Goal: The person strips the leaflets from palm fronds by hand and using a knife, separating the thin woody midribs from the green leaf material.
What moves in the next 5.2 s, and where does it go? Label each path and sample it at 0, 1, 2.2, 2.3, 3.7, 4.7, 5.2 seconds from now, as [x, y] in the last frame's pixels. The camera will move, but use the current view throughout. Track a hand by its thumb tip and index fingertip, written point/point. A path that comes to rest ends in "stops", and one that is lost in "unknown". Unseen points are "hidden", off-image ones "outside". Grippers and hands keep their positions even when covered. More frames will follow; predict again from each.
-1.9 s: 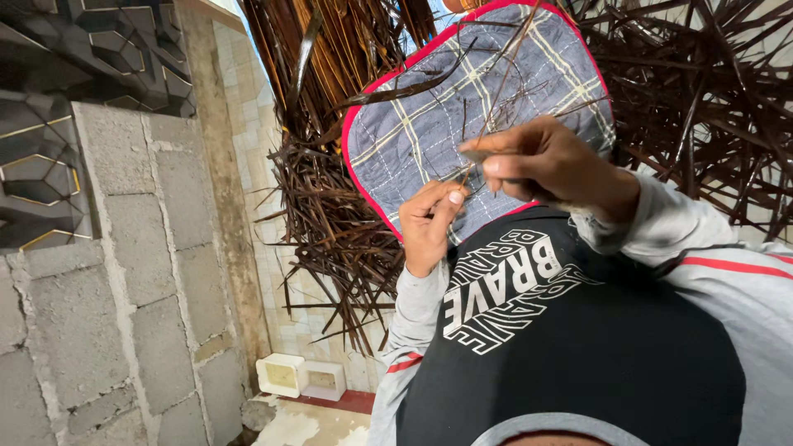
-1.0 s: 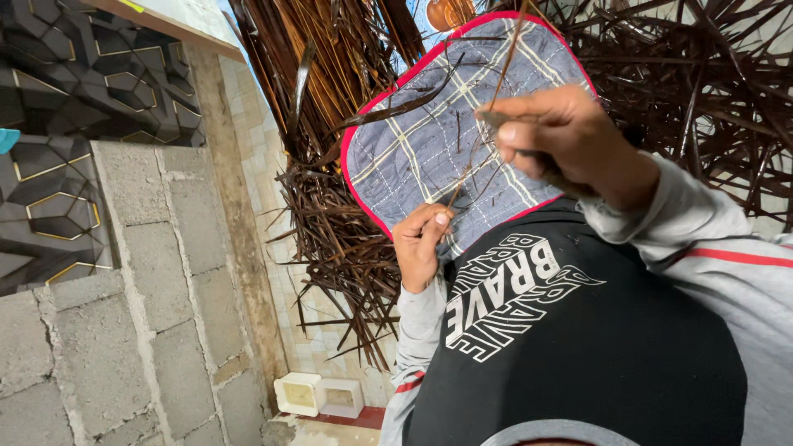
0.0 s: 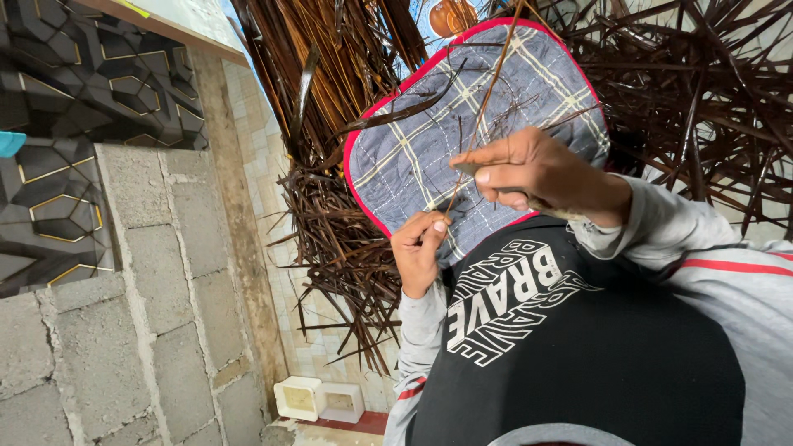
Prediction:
small knife with pale handle: [506, 187] [527, 142] [529, 145] [527, 161] [671, 73] [551, 176] [604, 127]
thin brown palm midrib: [481, 114] [498, 117] [499, 108] [496, 110] [543, 129] [529, 112] [528, 114]
left hand: [444, 218]/[450, 222] [446, 226]/[453, 236] [442, 219]/[441, 209] [446, 216]/[446, 207] [414, 229]/[418, 225] [434, 220]/[432, 216] [420, 227]/[424, 224]
right hand: [484, 180]/[456, 163] [508, 131]/[485, 107] [512, 128]/[492, 97] [506, 137]/[484, 108] outside [528, 148]/[505, 109] [596, 85]/[571, 56]

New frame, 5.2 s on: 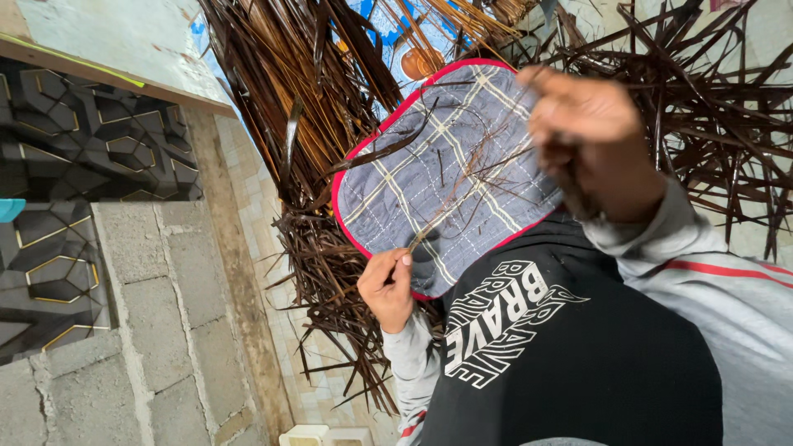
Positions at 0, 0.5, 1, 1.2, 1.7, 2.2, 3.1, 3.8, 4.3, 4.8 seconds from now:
small knife with pale handle: [555, 149] [518, 203] [544, 174] [558, 163] [518, 211] [512, 214] [531, 197] [525, 205] [529, 202] [626, 102]
thin brown palm midrib: [489, 142] [483, 167] [492, 151] [489, 162] [470, 160] [465, 171] [473, 159] [479, 175] [480, 174] [508, 154]
left hand: [405, 254]/[408, 251] [417, 248]/[416, 246] [417, 254]/[415, 252] [411, 254]/[410, 252] [405, 245]/[402, 242] [404, 248]/[403, 247] [400, 254]/[403, 253] [413, 257]/[416, 257] [410, 258]/[412, 257] [386, 266]/[390, 263]
right hand: [541, 113]/[517, 90] [492, 189]/[471, 161] [525, 146]/[505, 111] [554, 112]/[536, 78] [494, 193]/[472, 153] [488, 185]/[468, 158] [508, 165]/[482, 131] [502, 183]/[475, 157] [505, 178]/[483, 155] [635, 42]/[620, 16]

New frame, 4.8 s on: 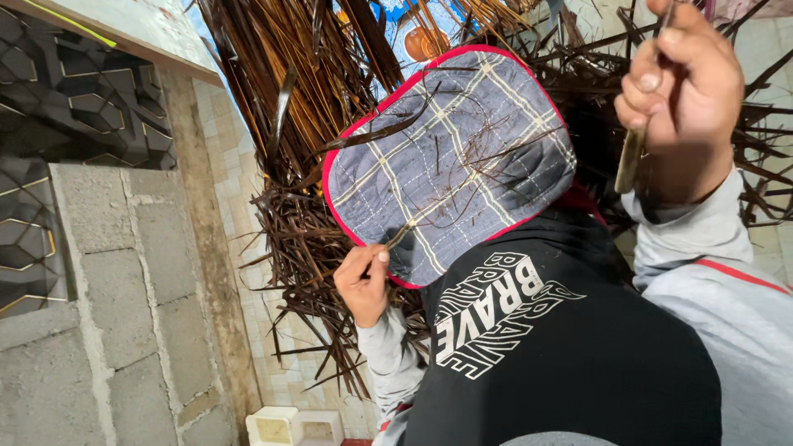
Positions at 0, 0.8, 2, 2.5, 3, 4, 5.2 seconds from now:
small knife with pale handle: [647, 99] [550, 188] [574, 184] [591, 165] [638, 127] [531, 190] [591, 160]
thin brown palm midrib: [520, 142] [502, 152] [513, 148] [514, 147] [512, 148] [482, 168] [339, 198]
left hand: [382, 251]/[385, 248] [405, 242]/[408, 240] [416, 241]/[418, 241] [405, 243]/[410, 244] [390, 245]/[394, 241] [413, 230]/[413, 225] [351, 223]/[362, 210]
right hand: [663, 37]/[654, 8] [525, 156]/[503, 134] [551, 153]/[521, 112] [572, 117]/[545, 98] [649, 69]/[636, 31] [511, 159]/[489, 131] [579, 129]/[575, 92]

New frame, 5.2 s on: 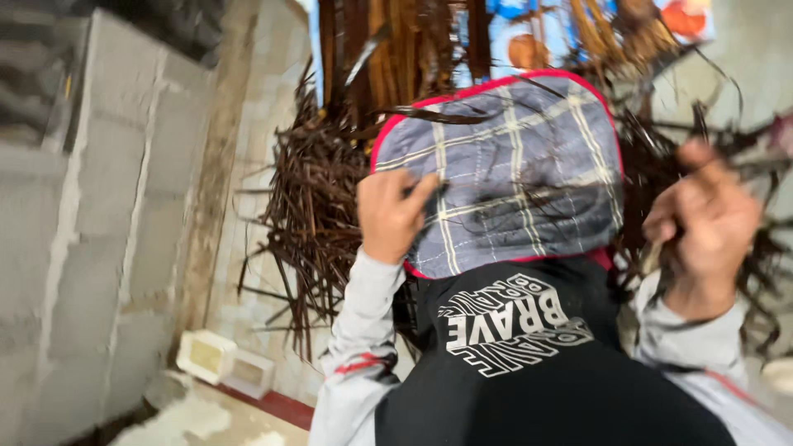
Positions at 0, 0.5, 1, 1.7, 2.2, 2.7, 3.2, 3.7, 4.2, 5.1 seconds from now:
small knife with pale handle: [675, 217] [567, 234] [582, 228] [562, 211] [554, 233] [574, 235] [580, 227] [573, 226] [556, 237] [531, 244]
thin brown palm midrib: [415, 155] [372, 72] [502, 100] [593, 114] [606, 146] [648, 150] [611, 151] [621, 155] [593, 141] [584, 160]
left hand: [415, 184]/[433, 176] [446, 161]/[441, 150] [476, 153]/[475, 135] [521, 178]/[523, 165] [516, 198]/[520, 197] [502, 210]/[509, 207] [484, 222]/[493, 215] [480, 223]/[487, 213] [494, 224]/[503, 221] [490, 227]/[496, 224]
right hand: [683, 183]/[686, 148] [532, 227]/[528, 202] [562, 210]/[554, 189] [539, 203]/[541, 166] [546, 206]/[532, 185] [547, 210]/[530, 194] [568, 198]/[556, 176] [564, 205]/[556, 178] [541, 209]/[529, 183] [516, 230]/[507, 202]

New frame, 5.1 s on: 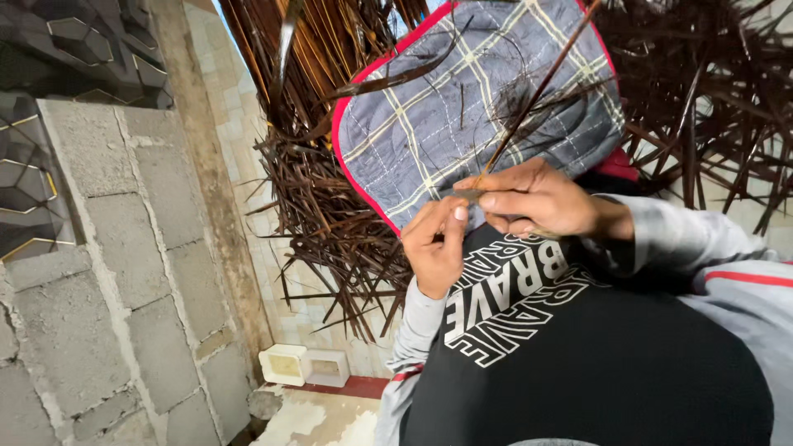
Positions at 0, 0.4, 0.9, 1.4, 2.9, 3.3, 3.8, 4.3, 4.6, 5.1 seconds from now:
small knife with pale handle: [506, 213] [524, 198] [506, 214] [520, 202] [530, 197] [535, 197] [550, 176] [499, 210] [511, 207] [523, 199]
thin brown palm midrib: [535, 97] [518, 105] [509, 125] [511, 117] [524, 100] [513, 99] [516, 101] [520, 90] [533, 103] [528, 94]
left hand: [458, 206]/[464, 200] [463, 217]/[471, 217] [466, 219]/[474, 222] [459, 218]/[469, 221] [444, 223]/[450, 217] [447, 225]/[453, 221] [443, 227]/[448, 222] [463, 187]/[471, 182] [466, 194]/[471, 187] [466, 200]/[472, 192]
right hand: [487, 201]/[463, 177] [503, 186]/[479, 162] [486, 214]/[453, 191] [487, 194]/[450, 170] [501, 178]/[472, 160] [502, 176]/[469, 157] [504, 165]/[475, 143] [485, 202]/[463, 167] [492, 197]/[461, 173] [501, 187]/[467, 158]

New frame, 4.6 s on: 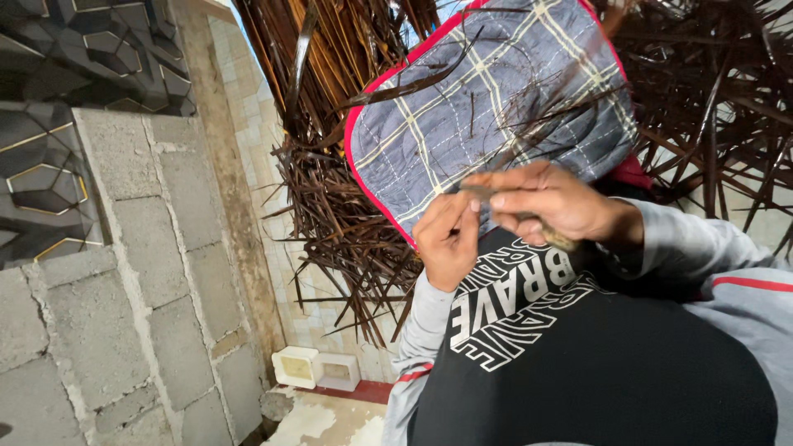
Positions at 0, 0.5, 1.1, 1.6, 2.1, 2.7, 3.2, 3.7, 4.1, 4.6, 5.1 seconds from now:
small knife with pale handle: [517, 214] [528, 207] [537, 193] [537, 204] [559, 184] [519, 220] [517, 228] [516, 220] [543, 204] [523, 223] [538, 208]
thin brown palm midrib: [539, 111] [534, 103] [523, 100] [521, 102] [531, 108] [537, 103] [549, 98] [535, 91] [528, 104] [520, 109] [520, 106]
left hand: [472, 201]/[477, 194] [472, 206]/[478, 199] [473, 210]/[484, 211] [477, 210]/[488, 212] [471, 216]/[479, 216] [466, 204]/[471, 198] [464, 212]/[470, 207] [466, 210]/[469, 203] [468, 217]/[476, 212] [476, 215]/[484, 215] [476, 216]/[486, 218]
right hand: [497, 204]/[467, 180] [506, 194]/[473, 166] [520, 176]/[489, 147] [511, 183]/[477, 156] [529, 162]/[503, 140] [497, 210]/[461, 195] [496, 219]/[462, 202] [491, 211]/[461, 193] [515, 184]/[482, 165] [501, 215]/[468, 202] [509, 188]/[480, 167]

